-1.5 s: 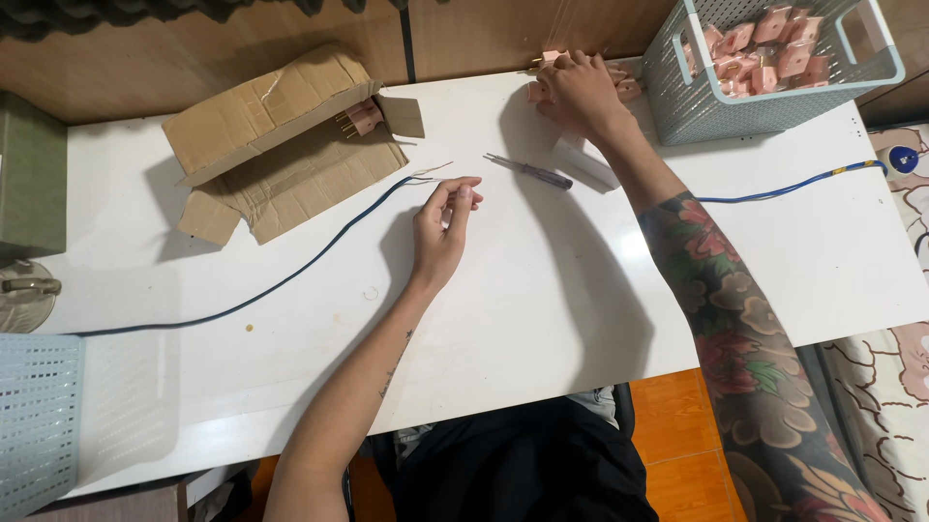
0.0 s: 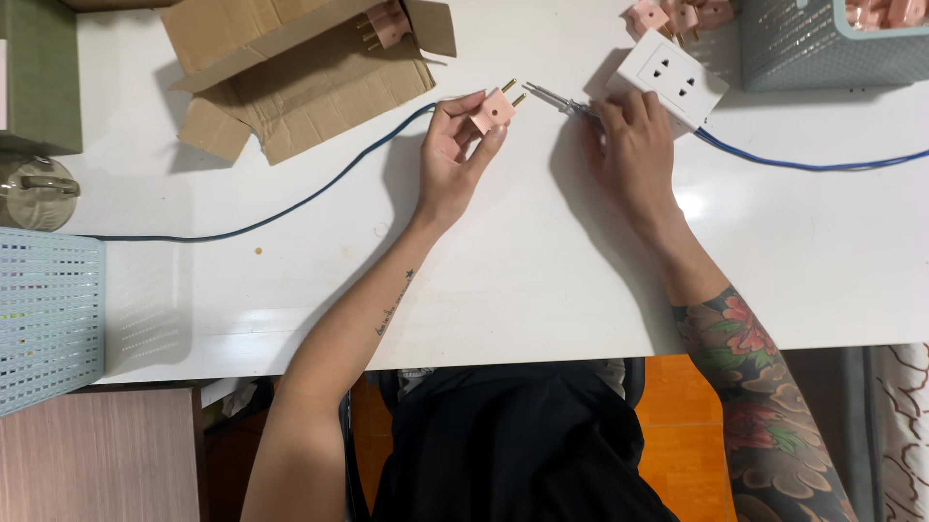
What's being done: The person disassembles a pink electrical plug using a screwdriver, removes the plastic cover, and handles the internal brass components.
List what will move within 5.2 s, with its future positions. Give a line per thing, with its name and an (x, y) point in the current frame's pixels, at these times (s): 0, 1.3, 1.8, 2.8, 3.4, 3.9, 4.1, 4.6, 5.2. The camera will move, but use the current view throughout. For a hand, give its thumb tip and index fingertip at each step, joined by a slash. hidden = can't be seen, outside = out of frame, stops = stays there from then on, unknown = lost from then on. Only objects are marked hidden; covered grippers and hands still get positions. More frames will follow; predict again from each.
pink plug body with brass pins: (493, 112) (485, 110) (503, 124) (528, 149) (524, 145) (527, 161) (533, 167) (529, 164) (518, 157)
clear-handled tester screwdriver: (572, 106) (550, 142) (574, 142) (591, 159) (594, 145) (599, 150) (597, 148) (582, 154) (570, 161)
left hand: (500, 130)/(483, 99) (498, 125)/(471, 92) (508, 130)/(503, 111) (521, 148)/(511, 175) (519, 149)/(525, 112) (541, 178)/(524, 129) (537, 179)/(537, 153) (537, 176)/(539, 150) (526, 166)/(517, 147)
right hand: (593, 117)/(595, 99) (558, 148)/(565, 137) (576, 153)/(587, 141) (591, 161)/(611, 125) (599, 157)/(620, 112) (605, 156)/(631, 113) (609, 150)/(629, 113) (582, 156)/(606, 140) (577, 169)/(596, 158)

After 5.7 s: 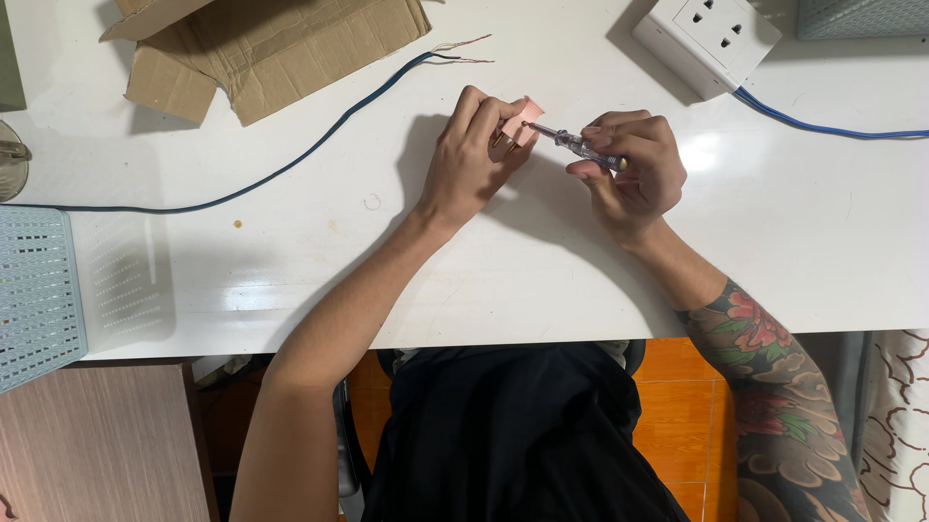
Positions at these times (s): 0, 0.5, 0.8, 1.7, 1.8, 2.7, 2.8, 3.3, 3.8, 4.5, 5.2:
pink plug body with brass pins: (523, 122) (522, 121) (521, 122) (530, 135) (531, 135) (535, 137) (536, 138) (535, 137) (535, 134) (529, 120) (431, 38)
clear-handled tester screwdriver: (576, 145) (575, 144) (571, 147) (587, 128) (588, 129) (583, 123) (583, 122) (578, 122) (590, 116) (609, 66) (564, 134)
left hand: (536, 136)/(518, 115) (533, 133)/(517, 112) (529, 133)/(518, 109) (539, 143)/(541, 120) (540, 146)/(542, 121) (544, 147)/(547, 121) (545, 148)/(547, 120) (544, 148)/(548, 115) (541, 146)/(543, 108) (505, 126)/(536, 105) (432, 62)/(414, 29)
right hand: (576, 163)/(605, 146) (577, 161)/(605, 147) (572, 164)/(597, 148) (617, 135)/(610, 107) (602, 139)/(607, 111) (604, 126)/(610, 91) (603, 130)/(607, 90) (600, 128)/(597, 92) (620, 115)/(630, 83) (644, 48)/(661, 31) (596, 122)/(581, 106)

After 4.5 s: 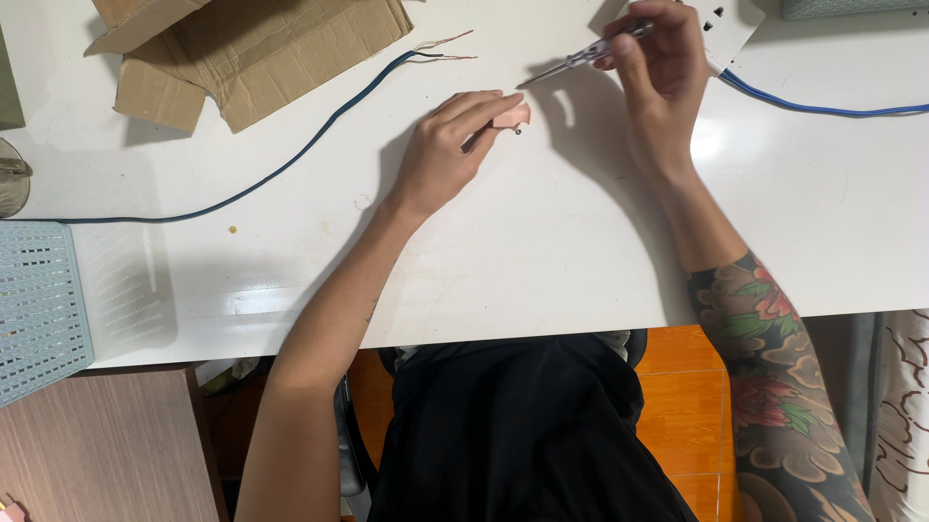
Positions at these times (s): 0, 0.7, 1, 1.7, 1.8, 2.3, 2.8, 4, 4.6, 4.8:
pink plug body with brass pins: (511, 115) (406, 38) (413, 39) (417, 42) (419, 42) (420, 43) (426, 45) (474, 81) (516, 113) (512, 114)
clear-handled tester screwdriver: (586, 57) (549, 127) (543, 111) (563, 57) (563, 72) (573, 72) (568, 79) (549, 56) stops
small metal screw: hidden (501, 134) (495, 124) (470, 75) stops
small metal nut: (518, 130) (518, 130) (512, 120) (499, 78) (499, 78) (499, 78) (490, 84) hidden hidden hidden
left hand: (488, 121)/(516, 99) (409, 61)/(389, 30) (415, 61)/(398, 31) (419, 63)/(401, 31) (419, 64)/(402, 32) (420, 64)/(406, 33) (425, 65)/(413, 34) (474, 96)/(461, 49) (515, 133)/(484, 59) (505, 123)/(472, 47)
right hand: (620, 37)/(636, 18) (580, 113)/(565, 98) (576, 98)/(560, 83) (598, 64)/(584, 49) (608, 71)/(590, 57) (615, 73)/(599, 59) (610, 79)/(591, 65) (575, 68)/(574, 48) (528, 115)/(523, 86) (518, 136)/(519, 86)

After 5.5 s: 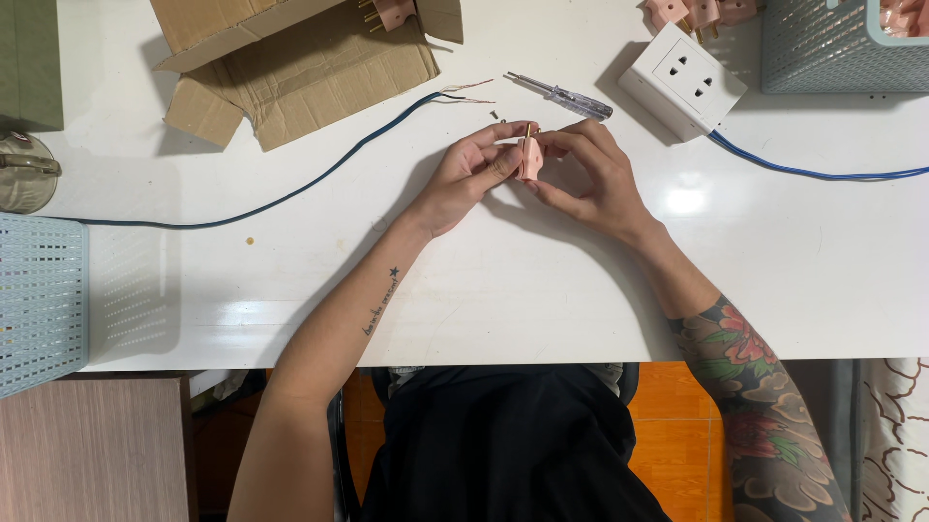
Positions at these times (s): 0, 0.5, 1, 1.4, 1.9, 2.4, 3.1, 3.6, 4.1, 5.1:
pink plug body with brass pins: (530, 157) (524, 154) (493, 126) (491, 124) (491, 127) (503, 164) (515, 175) stops
clear-handled tester screwdriver: (565, 97) (565, 97) (565, 97) (565, 97) (565, 97) (571, 95) (599, 108) (600, 104) (598, 115) (555, 146)
pink plastic plug cover: hidden (546, 145) (552, 132) (576, 136) (571, 135) (536, 134) stops
left hand: (520, 151)/(536, 123) (513, 143)/(529, 115) (481, 117)/(500, 92) (477, 118)/(495, 89) (481, 117)/(490, 84) (517, 175)/(522, 123) (531, 193)/(536, 163) (534, 201)/(532, 157) (531, 194)/(526, 159) (528, 183)/(507, 171)
right hand: (527, 184)/(536, 140) (540, 175)/(555, 122) (544, 150)/(567, 114) (555, 148)/(590, 124) (573, 136)/(594, 121) (601, 114)/(606, 105) (647, 74)/(666, 70) (633, 69)/(651, 73) (636, 79)/(654, 80) (564, 142)/(598, 126)

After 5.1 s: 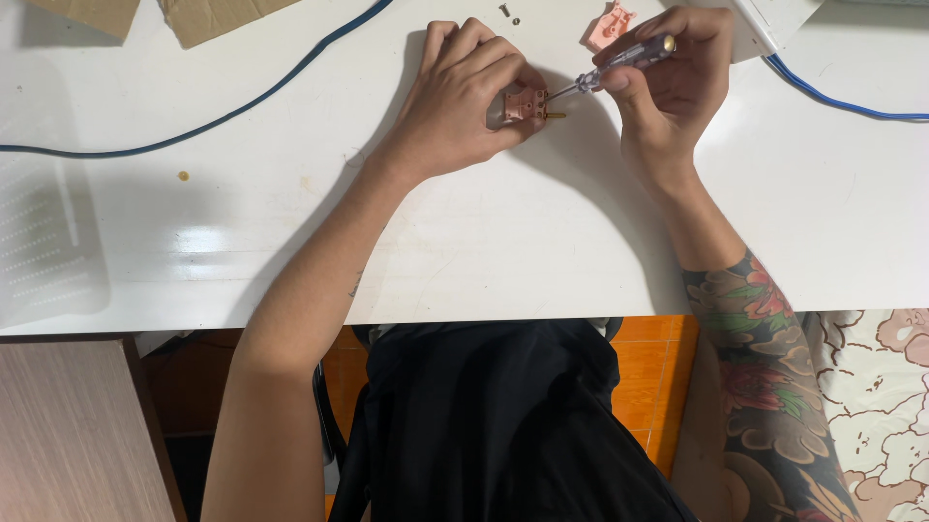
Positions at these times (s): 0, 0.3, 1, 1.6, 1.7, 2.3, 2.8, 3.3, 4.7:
clear-handled tester screwdriver: (608, 71) (606, 75) (603, 77) (599, 83) (596, 84) (595, 81) (597, 84) (599, 84) (687, 28)
left hand: (547, 115)/(521, 96) (546, 116)/(525, 98) (547, 118)/(521, 99) (549, 117)/(517, 101) (548, 117)/(516, 103) (550, 115)/(521, 105) (557, 120)/(511, 112) (553, 120)/(527, 109) (482, 26)/outside
right hand: (609, 62)/(655, 40) (605, 67)/(655, 42) (606, 75)/(641, 45) (605, 83)/(640, 58) (602, 85)/(634, 57) (620, 78)/(633, 58) (616, 84)/(622, 51) (625, 89)/(622, 48) outside/(756, 2)

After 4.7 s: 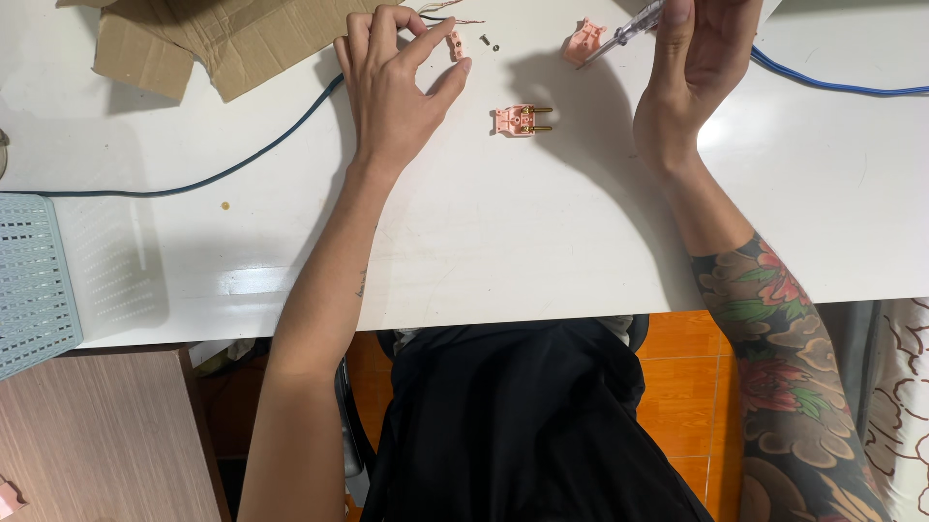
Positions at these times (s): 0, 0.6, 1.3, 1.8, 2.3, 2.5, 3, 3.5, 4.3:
clear-handled tester screwdriver: (629, 32) (576, 89) (564, 97) (561, 100) (555, 99) (556, 105) (556, 101) (558, 95) (581, 67)
left hand: (461, 54)/(457, 26) (532, 138)/(514, 104) stops
right hand: outside/(687, 1) (582, 83)/(630, 52) (570, 92)/(613, 62) (566, 96)/(609, 66) (579, 96)/(573, 61) (569, 112)/(574, 80) (580, 92)/(562, 60) (572, 98)/(571, 51) (599, 63)/(628, 38)

